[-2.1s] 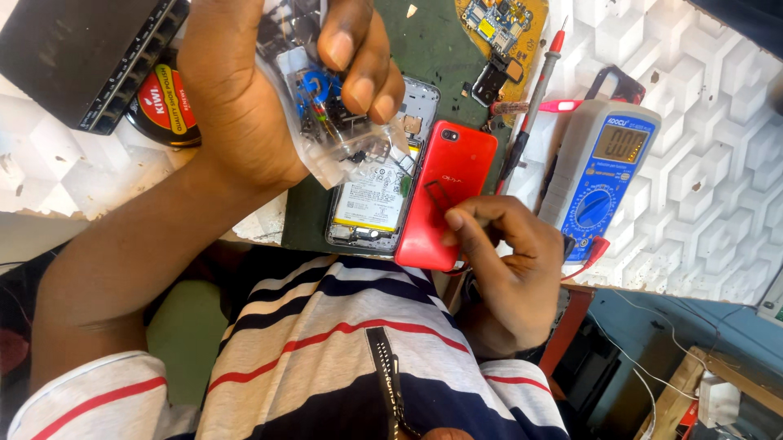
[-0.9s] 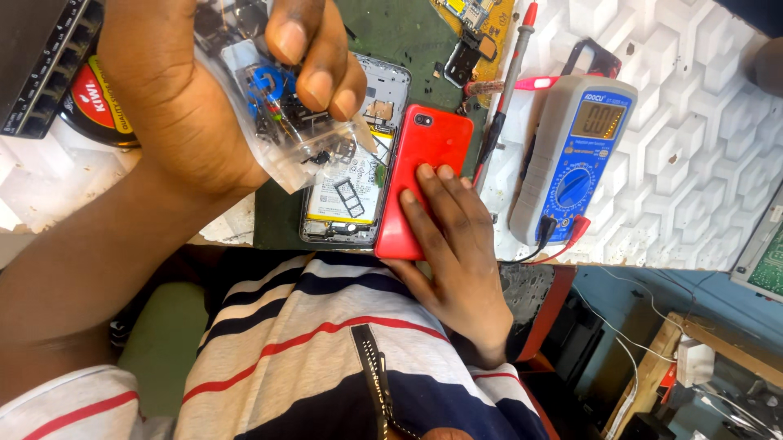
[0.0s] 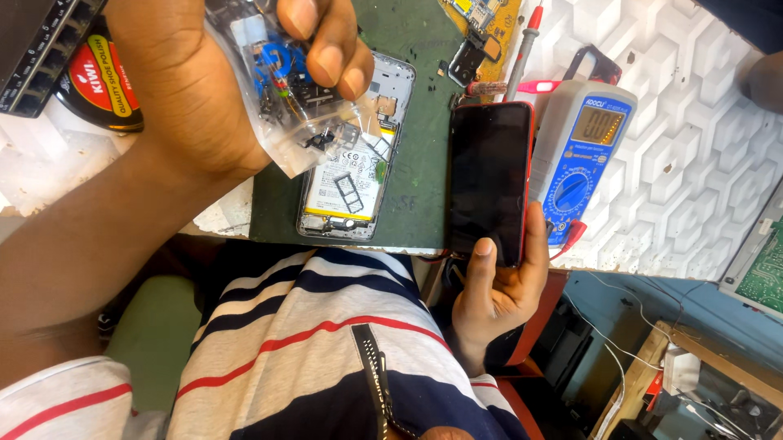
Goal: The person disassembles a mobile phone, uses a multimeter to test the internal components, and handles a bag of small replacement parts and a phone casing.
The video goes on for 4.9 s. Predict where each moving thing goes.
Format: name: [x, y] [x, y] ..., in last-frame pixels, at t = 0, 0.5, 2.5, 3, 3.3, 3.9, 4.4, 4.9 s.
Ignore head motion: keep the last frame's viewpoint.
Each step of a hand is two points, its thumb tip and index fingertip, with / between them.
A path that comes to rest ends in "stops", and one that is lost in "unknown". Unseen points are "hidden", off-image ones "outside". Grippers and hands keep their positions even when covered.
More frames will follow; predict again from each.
clear plastic bag of small parts: [294, 88] [301, 87] outside outside stops
red smartphone: [489, 183] [490, 202] [491, 192] [479, 178] [480, 180] [471, 181] [470, 182] [519, 151]
black SIM card tray: [378, 147] [378, 147] [378, 147] [378, 147] [378, 147] [382, 166] [418, 122] [470, 59]
left hand: outside/[291, 25] outside/[313, 21] [403, 23]/outside [349, 149]/[336, 133] [351, 146]/[333, 128] [363, 158]/[358, 140] [402, 122]/[398, 112] [435, 74]/[447, 41]
right hand: [486, 244]/[535, 213] [517, 250]/[510, 193] [517, 247]/[521, 193] [507, 234]/[513, 181] [507, 233]/[515, 181] [499, 235]/[508, 183] [498, 237]/[508, 185] [513, 212]/[534, 139]

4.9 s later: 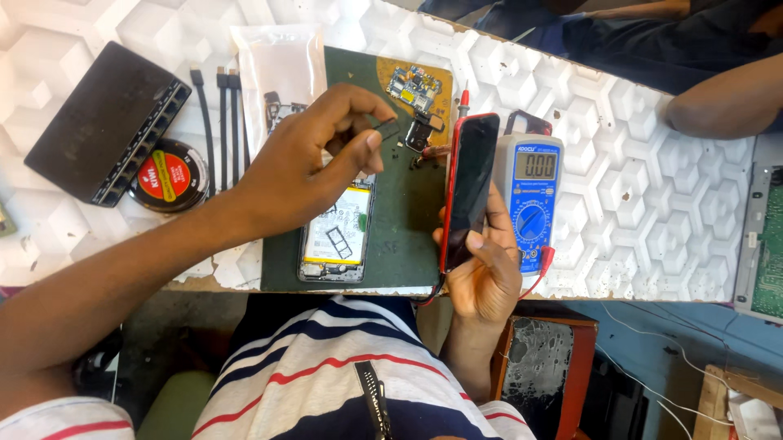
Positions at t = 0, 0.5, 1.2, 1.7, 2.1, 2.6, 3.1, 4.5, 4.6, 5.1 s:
red smartphone: [469, 191] [450, 203] [441, 199] [438, 202] [445, 206] [450, 206] [451, 207] [446, 245] [443, 257] [408, 241]
black SIM card tray: [387, 128] [370, 151] [377, 139] [379, 140] [381, 139] [393, 139] [410, 138] [410, 131] [408, 131] hidden
left hand: [378, 142]/[383, 121] [386, 162]/[394, 141] [375, 164]/[387, 140] [376, 168]/[381, 149] [375, 171]/[372, 150] [373, 170]/[374, 151] [374, 184]/[373, 170] [380, 182]/[388, 167] [380, 181]/[388, 167] [376, 177]/[386, 164]
right hand: [472, 238]/[481, 180] [442, 235]/[477, 179] [433, 232]/[471, 177] [432, 233]/[467, 178] [442, 235]/[466, 178] [452, 233]/[464, 171] [454, 233]/[465, 173] [456, 260]/[490, 212] [452, 266]/[485, 220] [405, 259]/[443, 203]

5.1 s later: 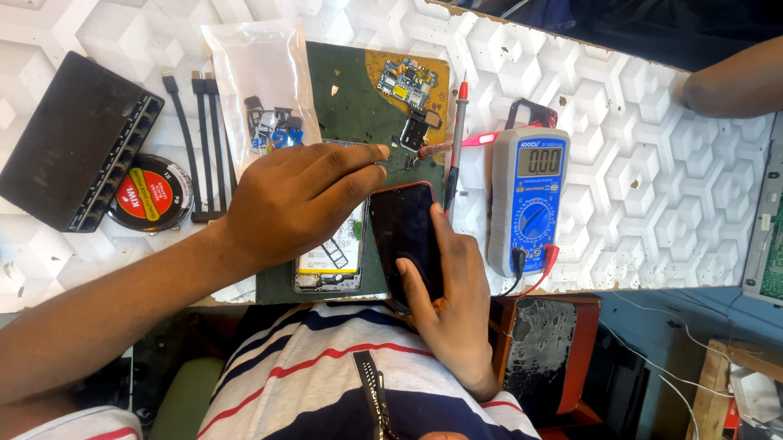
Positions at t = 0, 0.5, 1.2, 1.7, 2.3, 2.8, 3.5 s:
left hand: [366, 184]/[375, 172] [360, 184]/[369, 169] [378, 229]/[388, 200] [354, 158]/[351, 145] [361, 163]/[353, 153] [364, 166]/[359, 158] [351, 135]/[345, 127]
right hand: [402, 264]/[441, 205] [415, 209]/[433, 162] [408, 214]/[406, 210] [407, 209]/[409, 207] [411, 207]/[412, 203] [413, 207]/[412, 203] [424, 208]/[418, 202]

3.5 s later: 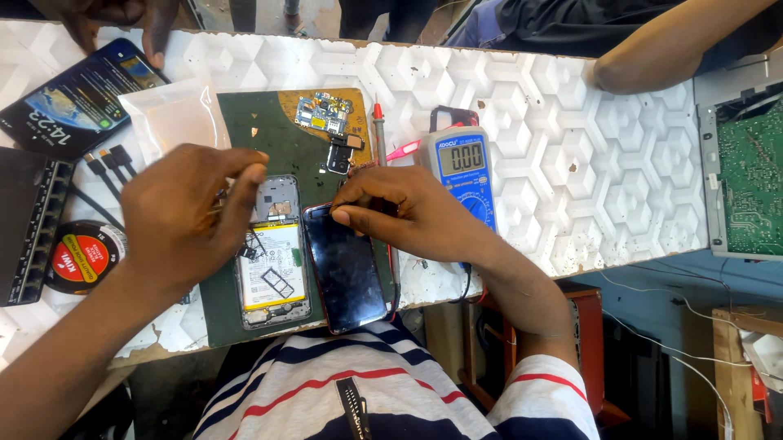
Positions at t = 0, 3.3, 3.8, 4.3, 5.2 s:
black SIM card tray: [323, 213] [334, 211] [313, 250] [316, 244] [315, 237]
black smartphone with Earth wallpaper: [81, 103] [120, 92] [88, 88] [114, 95] [237, 181]
left hand: [258, 164]/[252, 158] [103, 76]/[106, 86] [120, 107]/[144, 133] [162, 108]/[176, 116] [195, 132]/[183, 142]
right hand: [341, 219]/[339, 215] [354, 222]/[349, 215] [330, 262]/[328, 242] [333, 255]/[321, 227] [326, 235]/[319, 187]

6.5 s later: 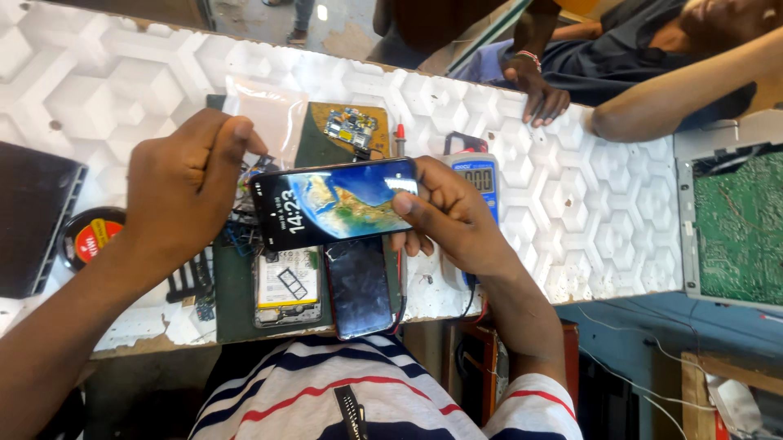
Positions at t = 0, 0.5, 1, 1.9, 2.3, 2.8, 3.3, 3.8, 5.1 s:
black smartphone with Earth wallpaper: [335, 203] [428, 169] [546, 194] [544, 212] [537, 231] [514, 230] [513, 221] stops
left hand: [244, 123]/[246, 147] [249, 127]/[255, 147] [239, 119]/[242, 140] [276, 151]/[272, 156] [280, 151]/[275, 159] [261, 153]/[252, 163] [290, 176]/[273, 177] [293, 168]/[280, 168] [315, 221]/[308, 210]
right hand: [401, 199]/[386, 187] [481, 192]/[474, 184] [585, 222]/[551, 211] [575, 248]/[567, 240] [553, 257]/[548, 257] [513, 272]/[512, 292] [475, 265]/[479, 254] [354, 255]/[358, 239] [382, 327]/[409, 277]

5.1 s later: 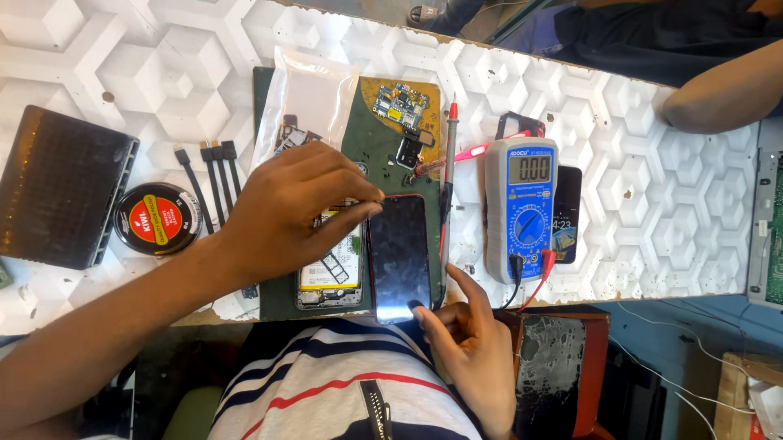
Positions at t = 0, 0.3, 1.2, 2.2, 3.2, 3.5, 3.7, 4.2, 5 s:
red smartphone: [400, 258] [399, 255] [462, 245] [449, 237] [448, 236] [437, 238] [442, 246] [432, 274] [436, 271]
black SIM card tray: hidden [390, 242] [391, 211] [412, 207] [405, 207] [401, 213] hidden hidden hidden
left hand: [373, 205]/[367, 193] [381, 239]/[375, 233] [392, 219]/[387, 215] [395, 216]/[380, 221] [387, 213]/[375, 220] [391, 216]/[379, 220] [404, 229]/[391, 228] [411, 292]/[452, 210] [407, 284]/[444, 194]
right hand: [423, 314]/[453, 266] [425, 320]/[435, 285] [487, 284]/[470, 243] [458, 249]/[443, 214] [455, 249]/[444, 215] [443, 254]/[438, 224] [447, 259]/[438, 221] [451, 287]/[421, 263] [457, 281]/[424, 261]

